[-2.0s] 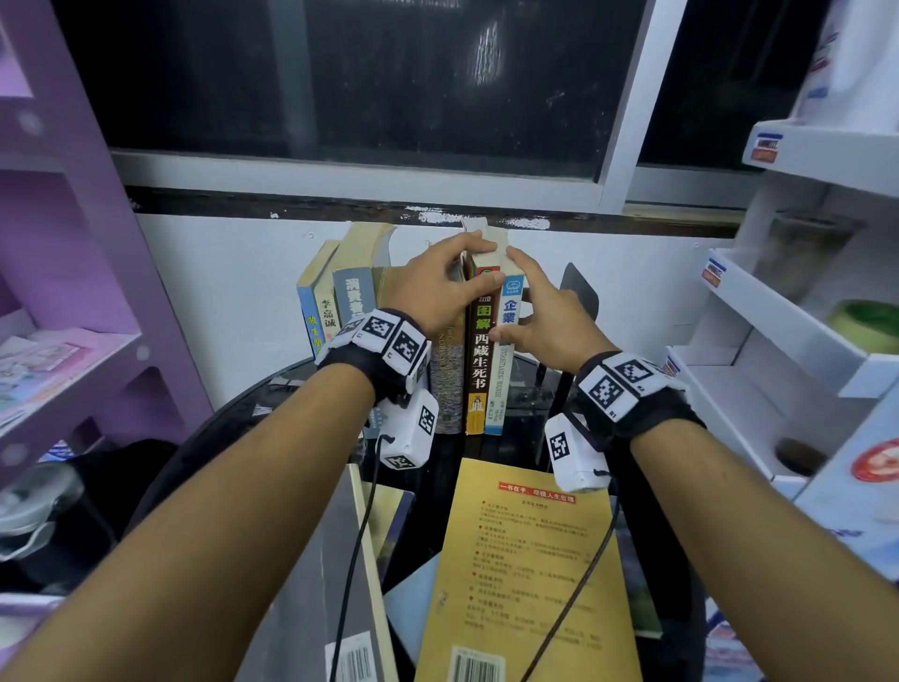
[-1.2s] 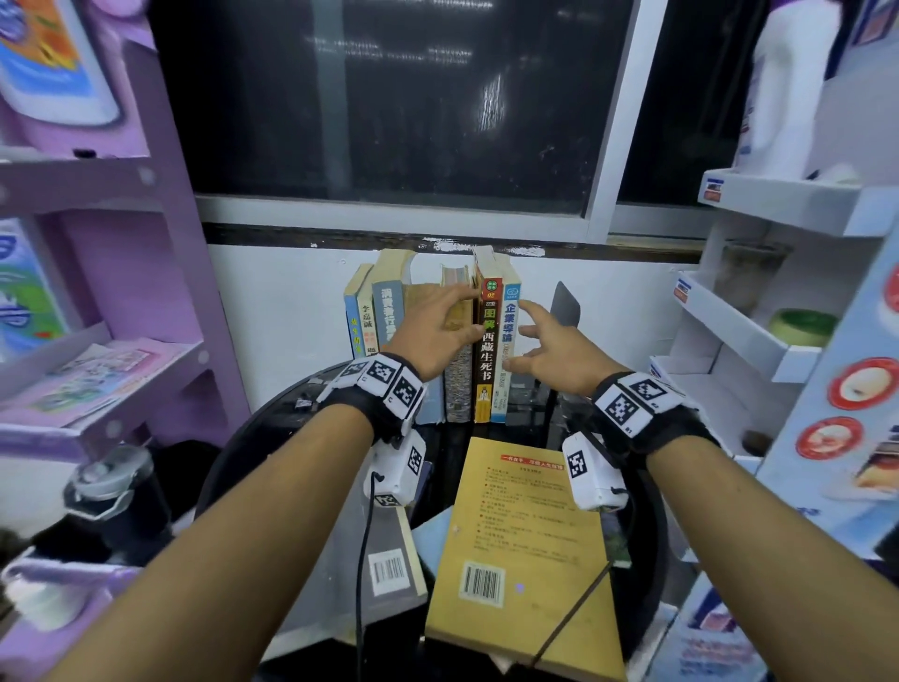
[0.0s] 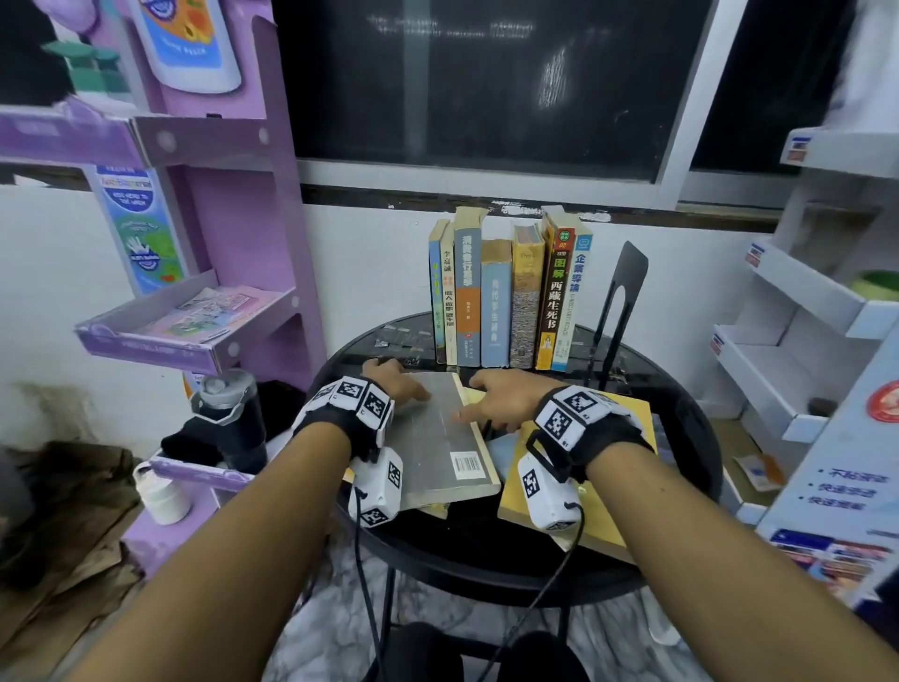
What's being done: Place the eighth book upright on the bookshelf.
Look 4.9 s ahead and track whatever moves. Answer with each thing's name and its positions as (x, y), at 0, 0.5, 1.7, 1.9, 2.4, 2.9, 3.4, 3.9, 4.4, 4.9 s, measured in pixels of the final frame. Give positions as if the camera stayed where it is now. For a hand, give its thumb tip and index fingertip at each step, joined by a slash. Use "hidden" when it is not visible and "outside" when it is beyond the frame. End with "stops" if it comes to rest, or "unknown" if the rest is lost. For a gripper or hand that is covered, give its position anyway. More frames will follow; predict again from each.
gray paperback book: (433, 437) (428, 438) (462, 343) (471, 348) (540, 351) (639, 324) (637, 302) (607, 301) (592, 304) (588, 307)
left hand: (429, 396)/(400, 375) (409, 401)/(362, 373) (446, 305)/(438, 267) (460, 307)/(458, 268) (530, 296)/(524, 268) (568, 233)/(562, 221) (585, 237)/(574, 221) (575, 251)/(576, 217) stops
right hand: (451, 412)/(471, 389) (451, 449)/(463, 408) (484, 321)/(498, 294) (498, 309)/(497, 293) (563, 293)/(557, 272) (660, 267)/(652, 254) (658, 250)/(652, 245) (615, 264)/(616, 259) (588, 262)/(588, 250) (583, 306)/(585, 238)

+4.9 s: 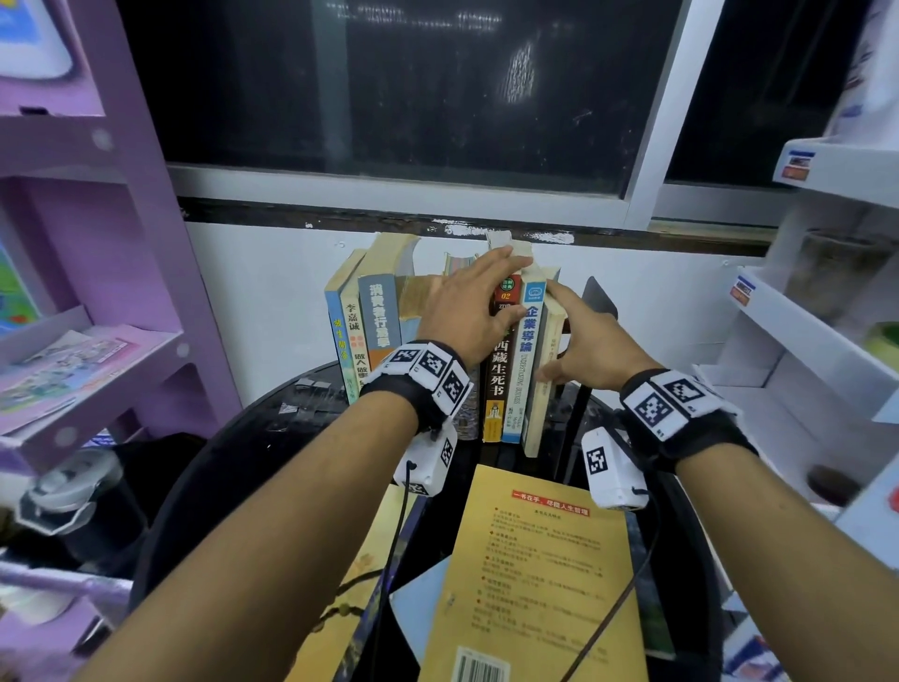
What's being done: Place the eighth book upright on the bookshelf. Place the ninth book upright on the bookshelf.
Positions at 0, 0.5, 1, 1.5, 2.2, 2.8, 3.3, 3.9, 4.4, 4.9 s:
gray paperback book: (544, 373) (541, 367) (533, 365) (535, 366) (551, 394) stops
large yellow book with barcode: (541, 588) (541, 588) (541, 588) (541, 588) (541, 588) (541, 588) (537, 589) (534, 581) (526, 514) (509, 445)
left hand: (523, 305)/(526, 255) (522, 305)/(524, 257) (521, 305)/(523, 257) (520, 309)/(523, 256) (508, 343)/(510, 270) (511, 470)/(489, 411) (513, 523)/(476, 469) (503, 547)/(481, 463) (488, 470)/(462, 370) (478, 359)/(449, 323)
right hand: (537, 374)/(538, 281) (534, 363)/(531, 282) (528, 358)/(528, 282) (528, 362)/(533, 284) (550, 386)/(569, 306) (561, 506)/(593, 447) (574, 566)/(597, 509) (567, 563)/(592, 514) (564, 487)/(599, 405) (538, 400)/(597, 343)

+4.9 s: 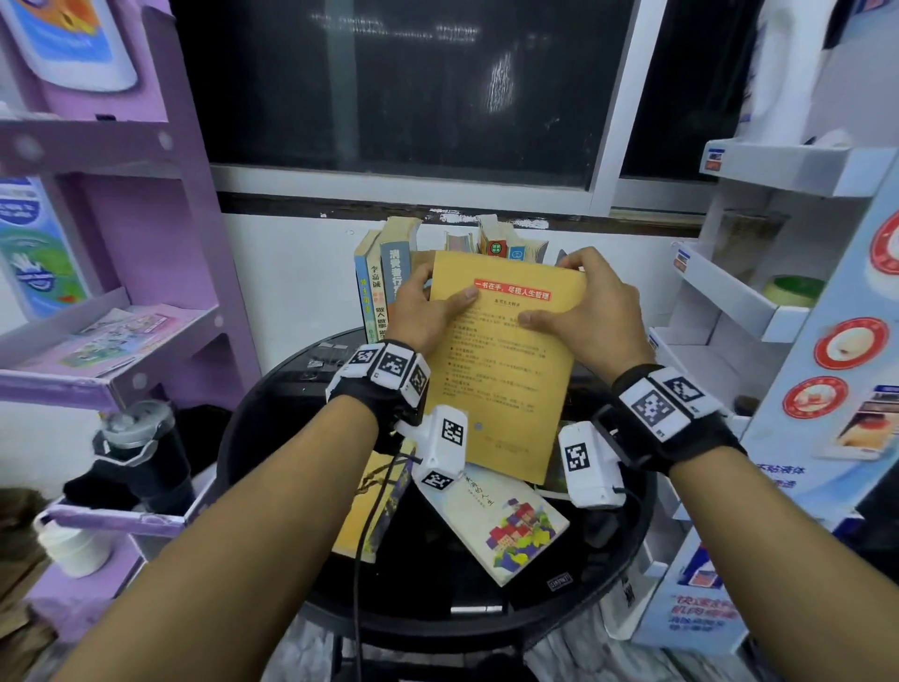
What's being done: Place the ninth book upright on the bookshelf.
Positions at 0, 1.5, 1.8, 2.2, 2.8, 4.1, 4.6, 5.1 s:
large yellow book with barcode: (499, 363) (524, 369) (573, 359) (581, 341) (564, 311) (538, 307) stops
left hand: (476, 291)/(453, 271) (505, 258)/(510, 258) (515, 243)/(508, 227) (537, 250)/(519, 218) (540, 256)/(516, 226) (527, 266)/(519, 235) stops
right hand: (518, 313)/(557, 274) (557, 310)/(550, 263) (599, 295)/(594, 253) (604, 276)/(602, 245) (580, 257)/(579, 236) (534, 248)/(533, 234) (533, 259)/(535, 221) (526, 294)/(530, 227)

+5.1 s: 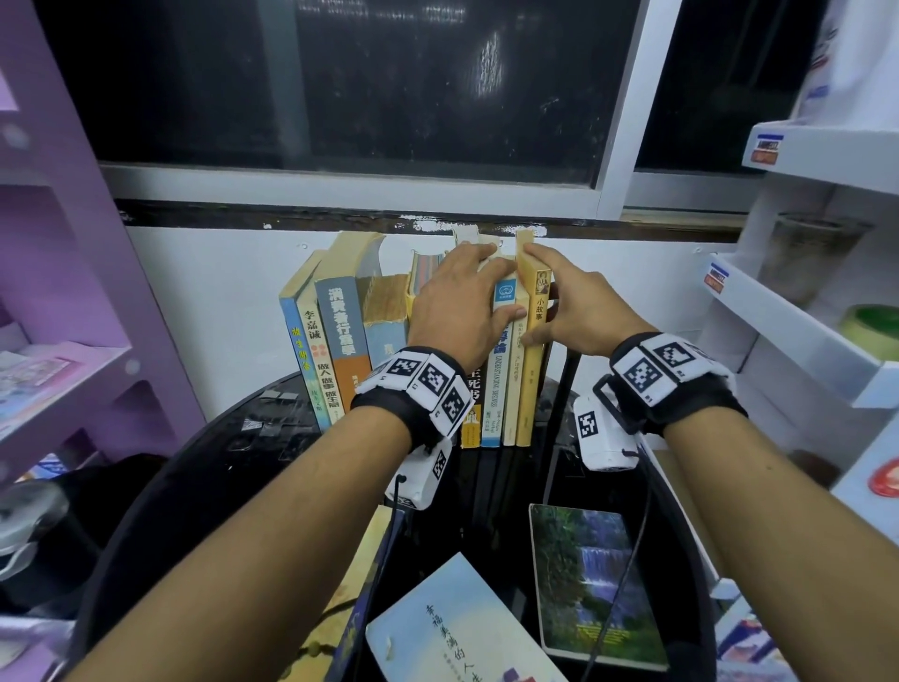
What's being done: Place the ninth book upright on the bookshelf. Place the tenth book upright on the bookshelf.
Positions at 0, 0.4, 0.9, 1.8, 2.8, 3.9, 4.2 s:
light blue book with colorful blocks: (464, 641) (464, 641) (464, 641) (464, 641) (484, 628) (471, 536) (453, 499)
left hand: (520, 304)/(509, 260) (519, 303)/(507, 263) (519, 306)/(509, 262) (501, 349)/(494, 296) outside/(431, 576) (422, 566)/(403, 515) (413, 477)/(391, 449)
right hand: (523, 339)/(527, 246) (521, 339)/(517, 250) (518, 345)/(519, 254) (527, 365)/(541, 280) outside/(476, 563) (463, 596)/(475, 510) (444, 543)/(474, 457)

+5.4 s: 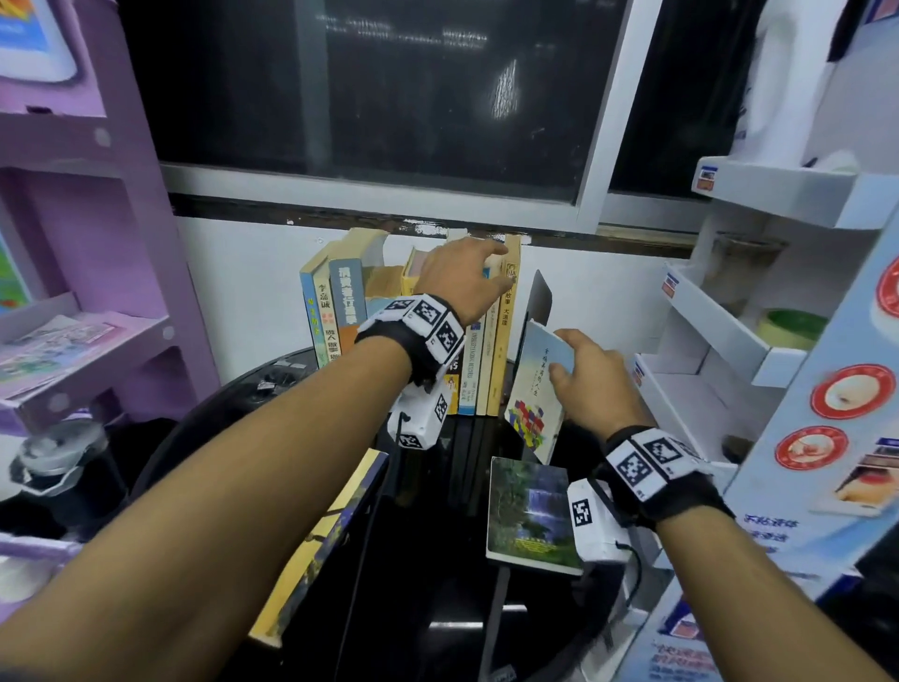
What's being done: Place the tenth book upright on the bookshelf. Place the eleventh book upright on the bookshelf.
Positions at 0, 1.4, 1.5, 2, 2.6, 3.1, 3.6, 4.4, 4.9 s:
light blue book with colorful blocks: (538, 389) (511, 364) (510, 365) (506, 363) (510, 361) (506, 372) stops
small green book with waterfall cover: (534, 515) (534, 515) (534, 515) (534, 515) (534, 515) (534, 515) (535, 514) (533, 511) (529, 489)
left hand: (512, 269)/(504, 242) (499, 290)/(503, 246) (497, 290)/(503, 247) (496, 291)/(502, 248) (509, 292)/(504, 252) (509, 341)/(506, 291) (530, 480)/(517, 427) (520, 510)/(504, 441) (525, 478)/(504, 415)
right hand: (557, 363)/(551, 337) (505, 361)/(510, 308) (505, 364)/(509, 309) (502, 362)/(497, 309) (503, 384)/(506, 329) (524, 466)/(530, 413) (531, 521)/(544, 447) (534, 534)/(543, 459) (539, 493)/(550, 440)

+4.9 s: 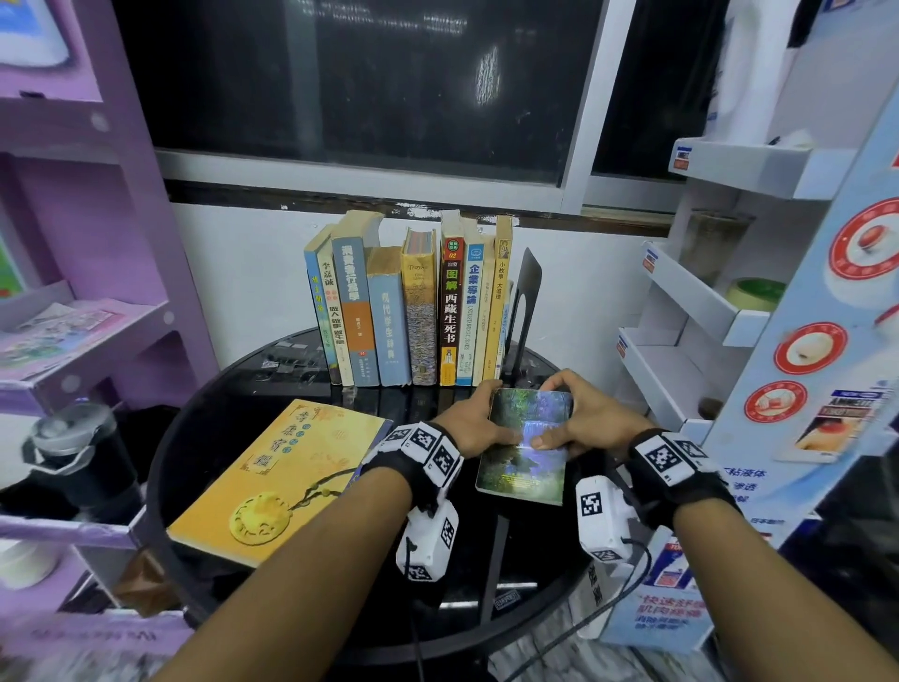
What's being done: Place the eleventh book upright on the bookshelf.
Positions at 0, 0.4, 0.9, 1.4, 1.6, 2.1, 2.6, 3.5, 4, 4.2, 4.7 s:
small green book with waterfall cover: (525, 444) (510, 417) (523, 388) (526, 352) (524, 345) (513, 341) (508, 340) stops
left hand: (521, 435)/(500, 381) (502, 406)/(495, 365) (505, 339)/(495, 304) (520, 266)/(519, 224) (519, 263)/(514, 220) (500, 267)/(501, 228) (499, 270)/(498, 231) (499, 274)/(497, 233) (501, 274)/(498, 233) (497, 276)/(497, 232) (473, 283)/(483, 238)
right hand: (534, 447)/(543, 400) (531, 397)/(531, 381) (536, 370)/(533, 346) (541, 343)/(529, 325) (534, 338)/(528, 321) (511, 337)/(515, 308) (502, 339)/(502, 308) stops

